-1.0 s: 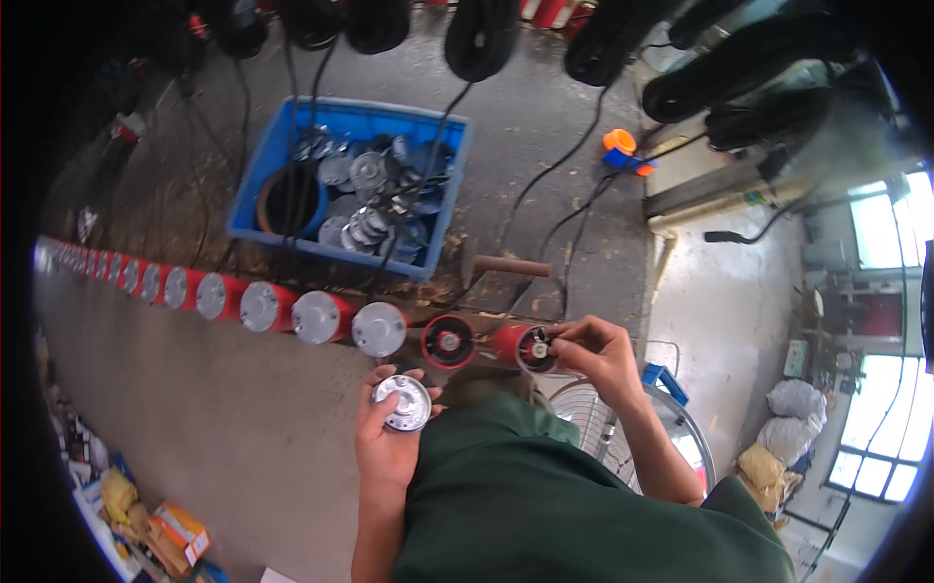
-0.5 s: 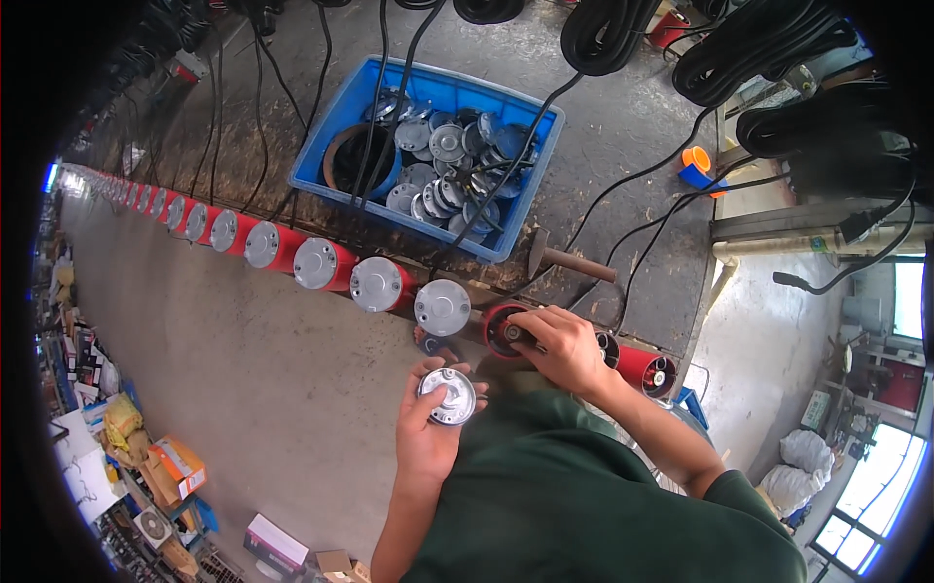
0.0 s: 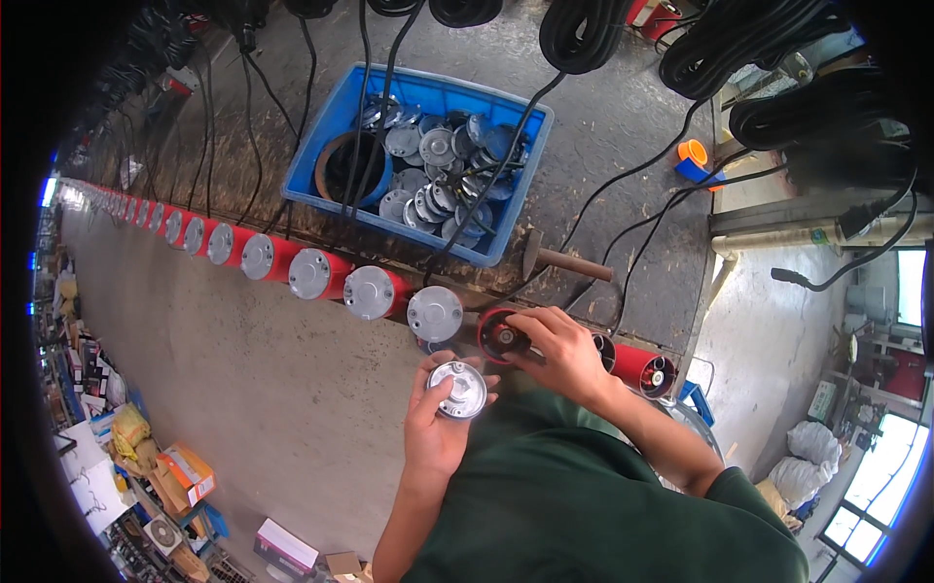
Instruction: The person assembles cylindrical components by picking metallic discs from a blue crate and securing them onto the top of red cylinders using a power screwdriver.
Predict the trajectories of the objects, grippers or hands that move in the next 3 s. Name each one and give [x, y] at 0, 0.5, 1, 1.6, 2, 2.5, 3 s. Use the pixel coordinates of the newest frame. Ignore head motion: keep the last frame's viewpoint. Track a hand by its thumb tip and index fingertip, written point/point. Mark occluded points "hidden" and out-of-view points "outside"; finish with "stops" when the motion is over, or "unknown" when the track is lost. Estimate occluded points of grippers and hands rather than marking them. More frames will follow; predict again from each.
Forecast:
round silver metal disc: [457, 389] [495, 391] [510, 336] stops
left hand: [445, 379]/[448, 354] [487, 388]/[489, 364] [524, 369]/[477, 311] [525, 366]/[481, 311] [525, 365]/[485, 313] [520, 364]/[489, 320] [517, 365]/[503, 332]
right hand: [512, 356]/[510, 322] [516, 410]/[515, 387] [531, 333]/[536, 323] [530, 336]/[535, 323] [538, 331]/[540, 319] [541, 342]/[535, 324] [539, 340]/[533, 326]

